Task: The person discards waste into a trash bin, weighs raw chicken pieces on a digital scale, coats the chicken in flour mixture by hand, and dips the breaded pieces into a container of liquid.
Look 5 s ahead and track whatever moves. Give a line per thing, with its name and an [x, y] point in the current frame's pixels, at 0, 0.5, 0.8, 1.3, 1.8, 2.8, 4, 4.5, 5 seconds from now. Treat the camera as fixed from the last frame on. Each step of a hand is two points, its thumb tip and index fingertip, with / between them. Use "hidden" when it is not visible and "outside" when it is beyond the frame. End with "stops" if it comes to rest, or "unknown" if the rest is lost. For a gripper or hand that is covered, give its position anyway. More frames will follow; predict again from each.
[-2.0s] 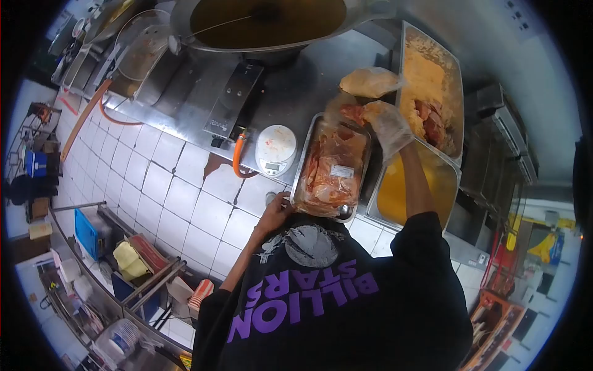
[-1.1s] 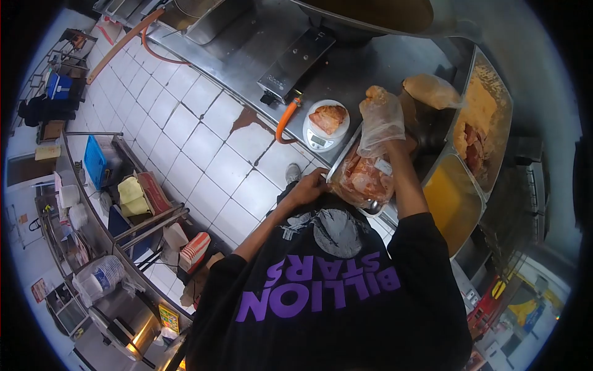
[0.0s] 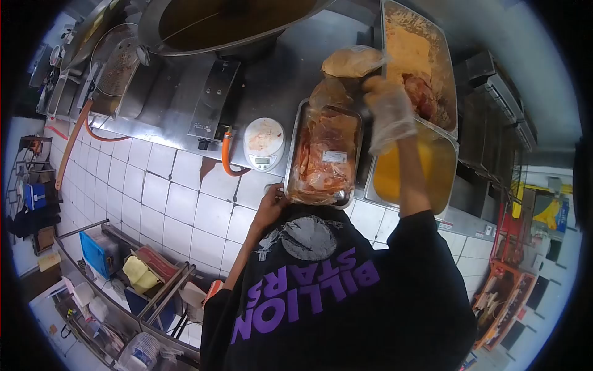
raw chicken piece: hidden hidden hidden hidden [339, 143] [329, 122] [258, 141] [318, 100] [417, 89]
right hand: [371, 95]/[373, 94] [329, 126]/[332, 131] [327, 129]/[329, 132] [338, 140]/[340, 141] [355, 132]/[354, 129] [336, 112]/[332, 108] [263, 139]/[258, 130] [321, 108]/[323, 100] [370, 102]/[371, 97]

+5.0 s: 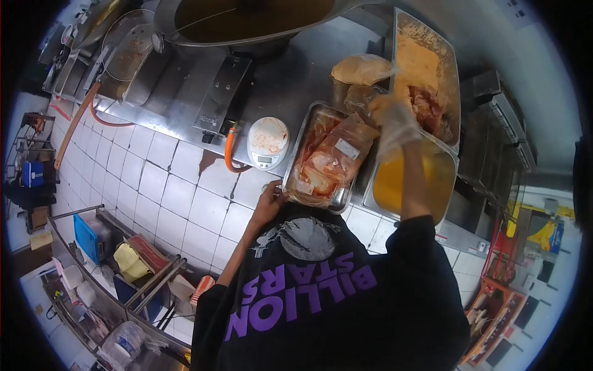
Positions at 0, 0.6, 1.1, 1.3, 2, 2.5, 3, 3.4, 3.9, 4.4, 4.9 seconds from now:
raw chicken piece: hidden hidden hidden hidden hidden [322, 150] [346, 131] [268, 132] [266, 132] [266, 133] hidden
right hand: [376, 110]/[377, 106] [350, 126]/[354, 126] [342, 139]/[345, 136] [342, 147]/[345, 142] [339, 154]/[338, 147] [339, 150]/[337, 143] [357, 121]/[355, 115] [287, 122]/[283, 118] [283, 115]/[284, 101] [266, 133]/[271, 130] [403, 92]/[405, 82]

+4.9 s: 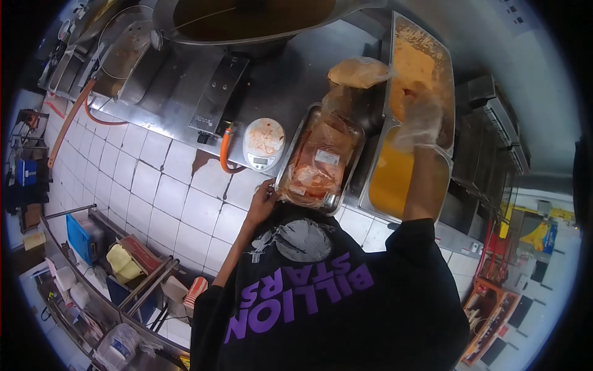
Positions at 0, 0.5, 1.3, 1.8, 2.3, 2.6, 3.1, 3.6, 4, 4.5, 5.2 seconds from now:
raw chicken piece: hidden hidden hidden [336, 161] [346, 127] [274, 131] [266, 133] [267, 116] [275, 103] [414, 104] [418, 108]
clear plastic chicken bags with label: [324, 156] [324, 156] [328, 169] [330, 169] [322, 161] stops
right hand: [400, 96]/[403, 86] [341, 143]/[338, 138] [336, 158]/[331, 152] [364, 153]/[358, 143] [354, 126]/[349, 112] [287, 128]/[282, 117] [291, 119]/[286, 106] [266, 130]/[263, 115] [273, 111]/[279, 103] [421, 85]/[421, 84] unknown

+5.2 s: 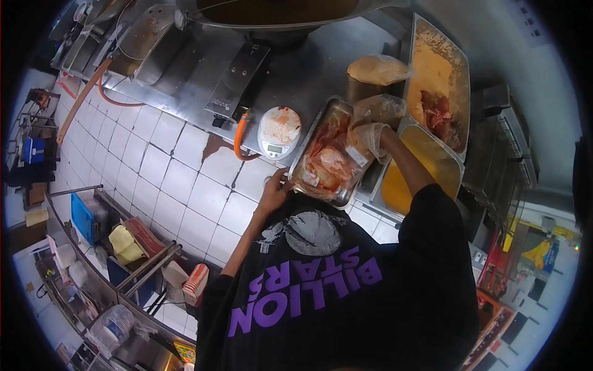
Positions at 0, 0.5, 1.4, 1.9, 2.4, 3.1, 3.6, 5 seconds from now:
raw chicken piece: hidden hidden hidden hidden hidden [327, 171] [348, 171] [270, 124]
clear plastic chicken bags with label: [351, 156] hidden hidden hidden hidden [333, 172] [355, 165] [336, 149]
left hand: [292, 182]/[289, 171] [293, 181]/[290, 169] [292, 179]/[288, 166] [293, 179]/[290, 166] [293, 177]/[289, 165] [295, 177]/[290, 163] [325, 178]/[321, 154] [277, 197]/[272, 186]

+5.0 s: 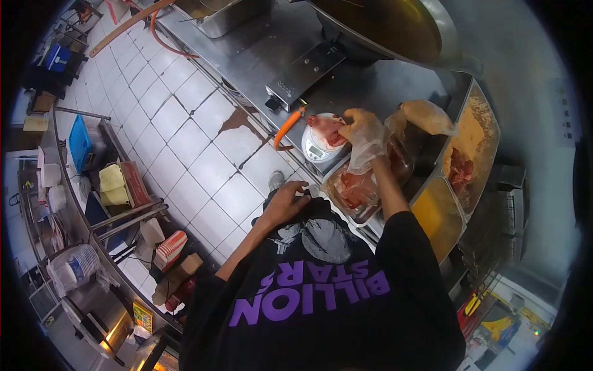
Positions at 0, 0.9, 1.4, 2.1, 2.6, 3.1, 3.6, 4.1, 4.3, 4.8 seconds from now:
raw chicken piece: [326, 128] [340, 123] [474, 168] hidden hidden hidden hidden hidden hidden hidden
raw chicken piece: hidden hidden [360, 198] [371, 181] [410, 169] [350, 141] [337, 130] [326, 135] [336, 135] [486, 183]
clear plastic chicken bags with label: [368, 177] [368, 177] [372, 172] [367, 176] [374, 181] [369, 180] [367, 180] [368, 172] [372, 171] [377, 185]
left hand: [309, 199]/[307, 186] [319, 198]/[318, 186] [336, 196]/[334, 182] [346, 187]/[348, 182] [341, 187]/[343, 183] [339, 188]/[345, 172] [335, 188]/[332, 167] [329, 181]/[328, 173] [331, 182]/[332, 178] [330, 199]/[335, 192]
right hand: [345, 126]/[350, 114] [345, 131]/[342, 123] [448, 166]/[453, 157] [372, 169]/[372, 164] [407, 168]/[402, 163] [357, 145]/[354, 135] [372, 125]/[379, 114] [334, 137]/[332, 128] [338, 140]/[339, 138] [483, 186]/[489, 181]

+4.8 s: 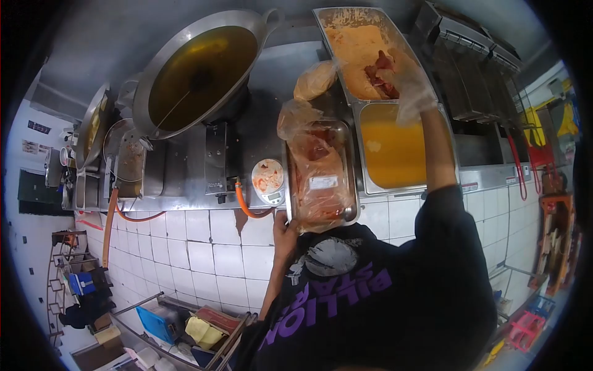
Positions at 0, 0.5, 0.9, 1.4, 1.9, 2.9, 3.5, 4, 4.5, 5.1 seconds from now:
shallow steel tray: [321, 173] [323, 208] [431, 273] [485, 294] [531, 270] [555, 200] [555, 166] [551, 142] [548, 129] [546, 134]
clear plastic chicken bags with label: [319, 176] [302, 214] [415, 264] [482, 287] [529, 268] [556, 199] [554, 167] [553, 142] [550, 130] [544, 137]
left hand: [298, 221]/[296, 213] [275, 258]/[271, 250] [369, 292]/[370, 285] [457, 296]/[461, 289] [517, 266]/[519, 262] [550, 199]/[549, 201] [553, 169]/[551, 168] [551, 148]/[547, 148] [549, 138]/[545, 137] [544, 137]/[542, 136]
right hand: [381, 73]/[383, 61] [364, 217]/[371, 192] [458, 268]/[462, 261] [498, 295]/[497, 294] [534, 278]/[534, 274] [559, 203]/[560, 200] [558, 170]/[557, 168] [555, 147]/[554, 146] [552, 134]/[549, 133] [546, 139]/[545, 137]

